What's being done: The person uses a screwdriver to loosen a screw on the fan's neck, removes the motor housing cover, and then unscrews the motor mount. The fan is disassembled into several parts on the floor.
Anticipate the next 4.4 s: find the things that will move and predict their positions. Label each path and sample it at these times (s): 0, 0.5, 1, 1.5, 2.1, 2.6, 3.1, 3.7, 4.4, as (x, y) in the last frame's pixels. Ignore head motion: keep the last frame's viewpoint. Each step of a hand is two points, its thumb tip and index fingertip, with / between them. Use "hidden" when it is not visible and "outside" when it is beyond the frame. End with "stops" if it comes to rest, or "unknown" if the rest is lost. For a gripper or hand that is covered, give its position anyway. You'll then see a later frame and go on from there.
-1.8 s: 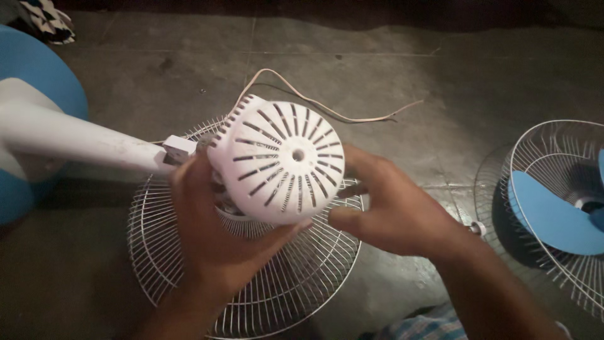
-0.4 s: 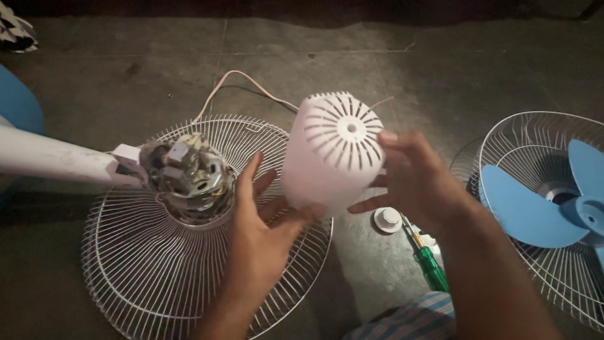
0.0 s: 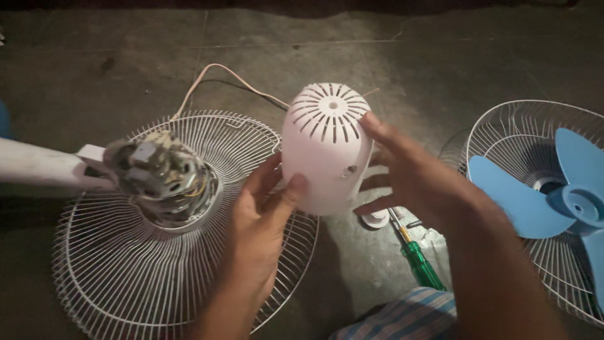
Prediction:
white vented motor cover: (327, 148) (377, 122) (406, 135) (410, 144) (416, 148) stops
green-handled screwdriver: (412, 251) (412, 251) (412, 251) (412, 251) (416, 246) (429, 238) (292, 208) (234, 167) (209, 174)
fan body with blue base, motor and rear grille: (162, 181) (162, 181) (162, 181) (162, 181) (162, 181) (162, 181) (162, 181) (165, 182) (149, 182)
left hand: (305, 183)/(287, 153) (401, 164)/(353, 115) (424, 171)/(384, 136) (411, 188)/(382, 142) (276, 269)/(260, 214) (122, 252)/(51, 254) (127, 247)/(49, 252) (125, 244)/(49, 245) (45, 184)/(59, 196)
right hand: (374, 122)/(345, 140) (424, 95)/(399, 120) (421, 119)/(415, 148) (422, 207)/(423, 202) (423, 252)/(432, 245) (422, 243)/(429, 242) (297, 230)/(293, 217) (189, 214)/(211, 166) (157, 222)/(197, 183)

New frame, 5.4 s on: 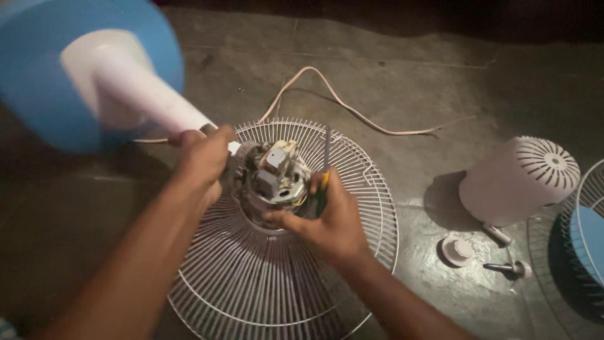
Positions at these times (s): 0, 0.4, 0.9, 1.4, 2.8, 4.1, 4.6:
green-handled screwdriver: (324, 187) (320, 196) (323, 185) (360, 198) (328, 251) (318, 255) (313, 235)
left hand: (232, 133)/(223, 133) (254, 122)/(244, 118) (247, 125)/(247, 127) (275, 182)/(261, 144) (275, 184)/(264, 160) (271, 184)/(260, 162) (271, 183)/(259, 162)
right hand: (271, 217)/(308, 188) (256, 211)/(305, 201) (267, 203)/(307, 193) (327, 199)/(345, 221) (315, 225)/(304, 247) (302, 225)/(294, 254) (299, 233)/(310, 239)

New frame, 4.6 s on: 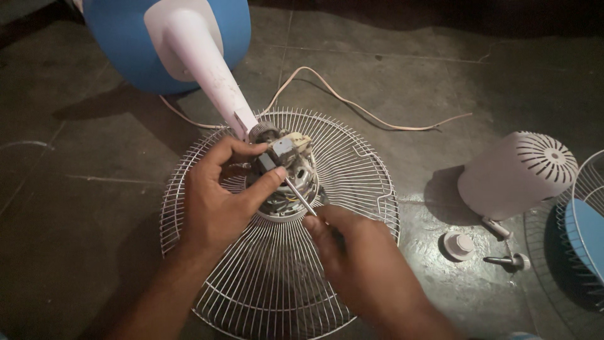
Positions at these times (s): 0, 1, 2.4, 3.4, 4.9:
green-handled screwdriver: (322, 225) (334, 239) (331, 243) (331, 239) (336, 232)
left hand: (281, 174)/(268, 154) (286, 176)/(272, 153) (281, 174)/(266, 157) (266, 160)/(268, 154) (266, 160)/(266, 153)
right hand: (308, 223)/(317, 230) (331, 215)/(301, 235) (323, 232)/(306, 233) (319, 219)/(301, 228) (340, 229)/(320, 219)

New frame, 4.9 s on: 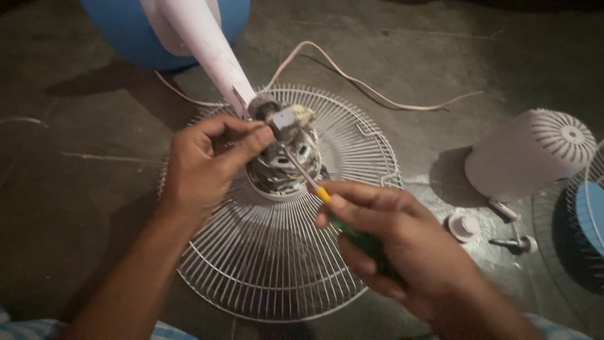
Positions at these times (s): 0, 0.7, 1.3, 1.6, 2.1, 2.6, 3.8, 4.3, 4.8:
left hand: (265, 137)/(265, 129) (261, 133)/(261, 128) (261, 134)/(262, 130) (262, 132)/(263, 129) (261, 131)/(261, 127) (262, 131)/(262, 128) (277, 150)/(266, 135) (279, 144)/(260, 119) (280, 144)/(266, 127)
right hand: (341, 208)/(320, 199) (340, 218)/(320, 217) (320, 216)/(322, 187) (320, 225)/(323, 224) (339, 206)/(316, 210) (317, 221)/(322, 194) (333, 235)/(332, 226) (346, 195)/(334, 220) (328, 210)/(329, 194)

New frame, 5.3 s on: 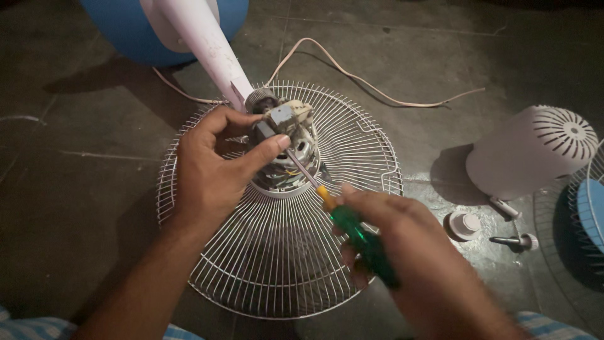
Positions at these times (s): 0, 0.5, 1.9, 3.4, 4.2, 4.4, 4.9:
green-handled screwdriver: (336, 210) (333, 202) (330, 184) (333, 207) (344, 206) stops
left hand: (281, 144)/(267, 126) (265, 129)/(267, 121) stops
right hand: (353, 200)/(339, 220) (344, 209)/(339, 210) (344, 214)/(332, 173) (337, 221)/(340, 204) (346, 226)/(353, 205) (342, 227)/(362, 208) (340, 227)/(351, 209)

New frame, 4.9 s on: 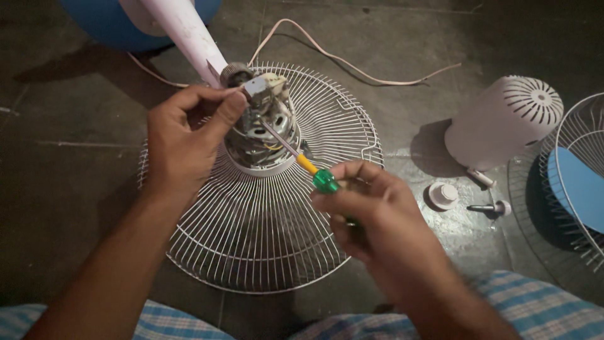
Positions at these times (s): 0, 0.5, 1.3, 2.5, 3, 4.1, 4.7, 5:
green-handled screwdriver: (321, 177) (316, 184) (316, 182) (315, 182) (313, 181) (310, 184) (308, 187) (311, 189)
left hand: (240, 101)/(239, 97) (241, 106)/(240, 101) (242, 106)/(242, 103) (242, 101)/(241, 98) (242, 101)/(241, 94) (259, 118)/(245, 89) (259, 120)/(246, 89) (255, 124)/(249, 91)
right hand: (317, 196)/(329, 180) (313, 200)/(330, 194) (308, 195)/(319, 189) (308, 200)/(316, 186) (303, 194)/(324, 185) (306, 203)/(317, 185) (307, 200)/(312, 198) (298, 202)/(315, 191)

